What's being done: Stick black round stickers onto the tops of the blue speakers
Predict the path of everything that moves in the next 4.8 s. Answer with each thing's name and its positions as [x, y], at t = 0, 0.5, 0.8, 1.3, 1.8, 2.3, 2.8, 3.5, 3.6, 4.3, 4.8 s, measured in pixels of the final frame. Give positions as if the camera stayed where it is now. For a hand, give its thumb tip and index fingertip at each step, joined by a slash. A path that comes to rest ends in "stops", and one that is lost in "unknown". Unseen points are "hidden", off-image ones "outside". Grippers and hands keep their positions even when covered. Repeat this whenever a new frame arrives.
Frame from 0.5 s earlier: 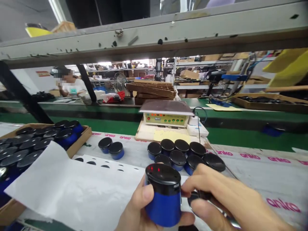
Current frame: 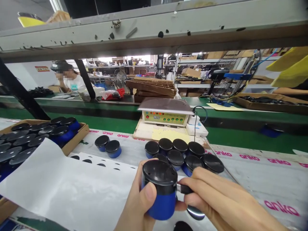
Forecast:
blue speaker with black top: [159, 189] [163, 186] [161, 183] [164, 176] [158, 184] [142, 160] [141, 160] [141, 160] [141, 160] [147, 159] [152, 159]
blue speaker with black top: [213, 164] [213, 164] [213, 164] [213, 164] [213, 164] [211, 164] [224, 167] [155, 142] [131, 127] [118, 137] [118, 137]
blue speaker with black top: [193, 164] [193, 164] [193, 164] [193, 164] [193, 164] [193, 164] [193, 164] [193, 164] [193, 164] [204, 165] [210, 164]
black charging cable: [185, 189] [187, 188] [188, 188] hidden hidden hidden hidden [218, 147] [225, 144] [211, 162] [215, 161]
left hand: [153, 181]/[162, 167] [161, 186]/[158, 162] [179, 202]/[152, 158] [162, 188]/[170, 194] [169, 199]/[158, 157] [146, 166]/[144, 147] [183, 183]/[180, 158] [154, 151]/[152, 129] [136, 137]/[131, 122] [152, 171]/[151, 144] [165, 172]/[161, 151]

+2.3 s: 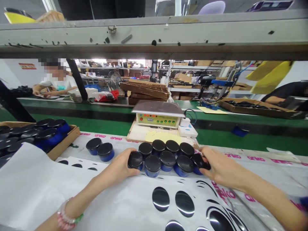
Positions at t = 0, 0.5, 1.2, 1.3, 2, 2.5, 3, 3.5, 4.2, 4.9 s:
blue speaker with black top: [135, 161] [134, 161] [134, 161] [134, 161] [140, 160] [146, 160] [146, 161] [145, 163] stops
blue speaker with black top: [200, 162] [210, 164] [149, 143] [124, 129] [112, 138] stops
blue speaker with black top: [184, 166] [184, 166] [184, 166] [184, 166] [194, 163] [199, 163] [203, 162] [198, 166] [203, 169] [203, 169]
blue speaker with black top: [167, 160] [167, 160] [167, 160] [167, 160] [167, 160] [167, 160] [175, 161] [180, 165] stops
blue speaker with black top: [172, 147] [172, 147] [172, 147] [172, 147] [172, 147] [172, 147] [172, 147] [172, 147] [174, 146] [177, 141]
black charging cable: hidden hidden [204, 146] [211, 143] [200, 161] [203, 160] hidden hidden hidden hidden
left hand: [139, 167]/[137, 148] [174, 181]/[172, 158] [147, 152]/[146, 130] [130, 138]/[125, 124] [146, 172]/[145, 145] [158, 173]/[155, 152] [161, 177]/[158, 155] [153, 171]/[148, 152] [162, 150]/[163, 138] [184, 151]/[186, 129]
right hand: [200, 162]/[206, 160] [209, 170]/[218, 167] [183, 152]/[197, 155] [191, 146]/[203, 149] [190, 165]/[198, 164] [197, 165]/[203, 163] [179, 168]/[174, 164] [189, 165]/[194, 164] [174, 150]/[179, 146] [176, 136]/[185, 139]

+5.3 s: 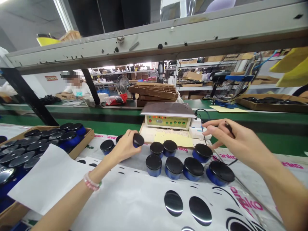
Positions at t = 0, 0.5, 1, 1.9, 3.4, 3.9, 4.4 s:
blue speaker with black top: [137, 141] [131, 146] stops
blue speaker with black top: [156, 150] [160, 151] [163, 153] [167, 150] hidden hidden hidden
blue speaker with black top: [170, 148] [171, 148] [181, 150] [181, 152] hidden hidden hidden
blue speaker with black top: [202, 153] [200, 153] [194, 152] [197, 153] hidden hidden hidden
blue speaker with black top: hidden [234, 129] [234, 129] [226, 126] [185, 155] [187, 158] [192, 163]
black charging cable: [229, 128] [200, 145] [196, 149] [229, 153] hidden hidden hidden
left hand: [140, 146]/[139, 134] [172, 148]/[165, 141] [184, 148]/[178, 146] [176, 150]/[174, 139] [198, 175]/[193, 139] [179, 167]/[193, 167] [192, 170]/[199, 145]
right hand: [207, 127]/[224, 136] [191, 152]/[198, 150] [188, 153]/[196, 153] [223, 122]/[229, 123] [201, 158]/[196, 163] [198, 160]/[193, 164] [201, 180]/[200, 140]

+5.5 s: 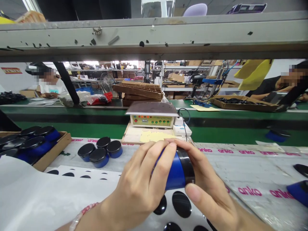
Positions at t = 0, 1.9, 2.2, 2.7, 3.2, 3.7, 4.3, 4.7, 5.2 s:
blue speaker with black top: [138, 168] [138, 168] [138, 168] [138, 168] [138, 168] [138, 168] [138, 168] [138, 168] [143, 154]
blue speaker with black top: hidden hidden hidden [147, 150] [157, 142] [168, 149] [150, 150] [115, 161] [111, 162]
blue speaker with black top: [175, 168] [197, 142] [193, 152] [193, 150] stops
black charging cable: hidden [248, 150] [239, 155] [200, 144] [171, 135] [182, 134] [179, 136] [168, 147] [168, 145]
left hand: [162, 167]/[174, 146] [207, 152]/[196, 136] [190, 148]/[184, 138] [155, 149]/[150, 144] [159, 149]/[160, 128] [180, 157]/[176, 131] [159, 157]/[148, 130] [116, 166]/[113, 152] [143, 161]/[144, 144]
right hand: [186, 187]/[179, 143] [297, 106]/[284, 106] [261, 111]/[257, 124] [165, 156]/[166, 149] [160, 144]/[160, 135] [168, 140]/[181, 143] [166, 138]/[168, 135] [167, 157]/[166, 150] [167, 154]/[170, 149]

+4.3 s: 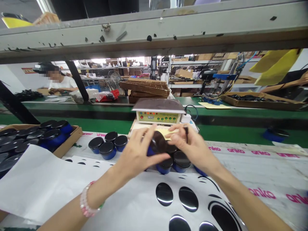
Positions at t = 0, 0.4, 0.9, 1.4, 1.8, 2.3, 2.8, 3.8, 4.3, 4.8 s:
blue speaker with black top: [143, 162] [143, 162] [148, 149] [155, 147] [155, 146] [156, 145] [156, 146] [150, 141] [136, 145] [136, 145]
blue speaker with black top: [156, 144] [122, 154] [119, 155] stops
blue speaker with black top: outside outside outside outside outside outside outside outside outside [257, 162]
black charging cable: [186, 132] [174, 143] [174, 141] [174, 141] [191, 134] [203, 136] [253, 160] [229, 118] [235, 148] [238, 166]
left hand: [165, 151]/[155, 125] [123, 158]/[120, 145] [148, 156]/[150, 140] [155, 153]/[156, 139] [159, 149]/[156, 137] [170, 156]/[162, 140] [157, 152]/[157, 138] [152, 147]/[149, 132] [169, 168]/[177, 152] [200, 168]/[200, 147]
right hand: [172, 133]/[175, 131] [173, 153]/[172, 146] [172, 150]/[176, 145] [170, 151]/[174, 146] [185, 142]/[189, 140] [195, 143]/[203, 142] [268, 139]/[284, 146] [207, 118]/[210, 121] unknown

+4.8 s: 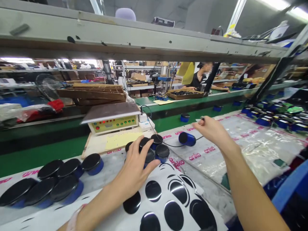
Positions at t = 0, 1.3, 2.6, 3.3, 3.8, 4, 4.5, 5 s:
blue speaker with black top: [187, 139] [112, 149] [111, 153] [99, 142] [119, 159] [119, 159] hidden hidden
blue speaker with black top: [185, 117] [185, 117] [185, 117] [185, 117] [185, 117] [170, 115] [105, 162] [104, 160]
black charging cable: [180, 146] [136, 142] [143, 149] [164, 140] [172, 137] [173, 136] [141, 143] [137, 152]
left hand: [153, 162]/[151, 143] [106, 137]/[116, 131] [114, 161]/[116, 156] [111, 148]/[103, 134] [119, 153]/[112, 141] [115, 152]/[114, 144] [110, 142]/[131, 140] [118, 157]/[119, 139]
right hand: [194, 128]/[199, 131] [139, 145]/[134, 144] [135, 149]/[133, 152] unknown

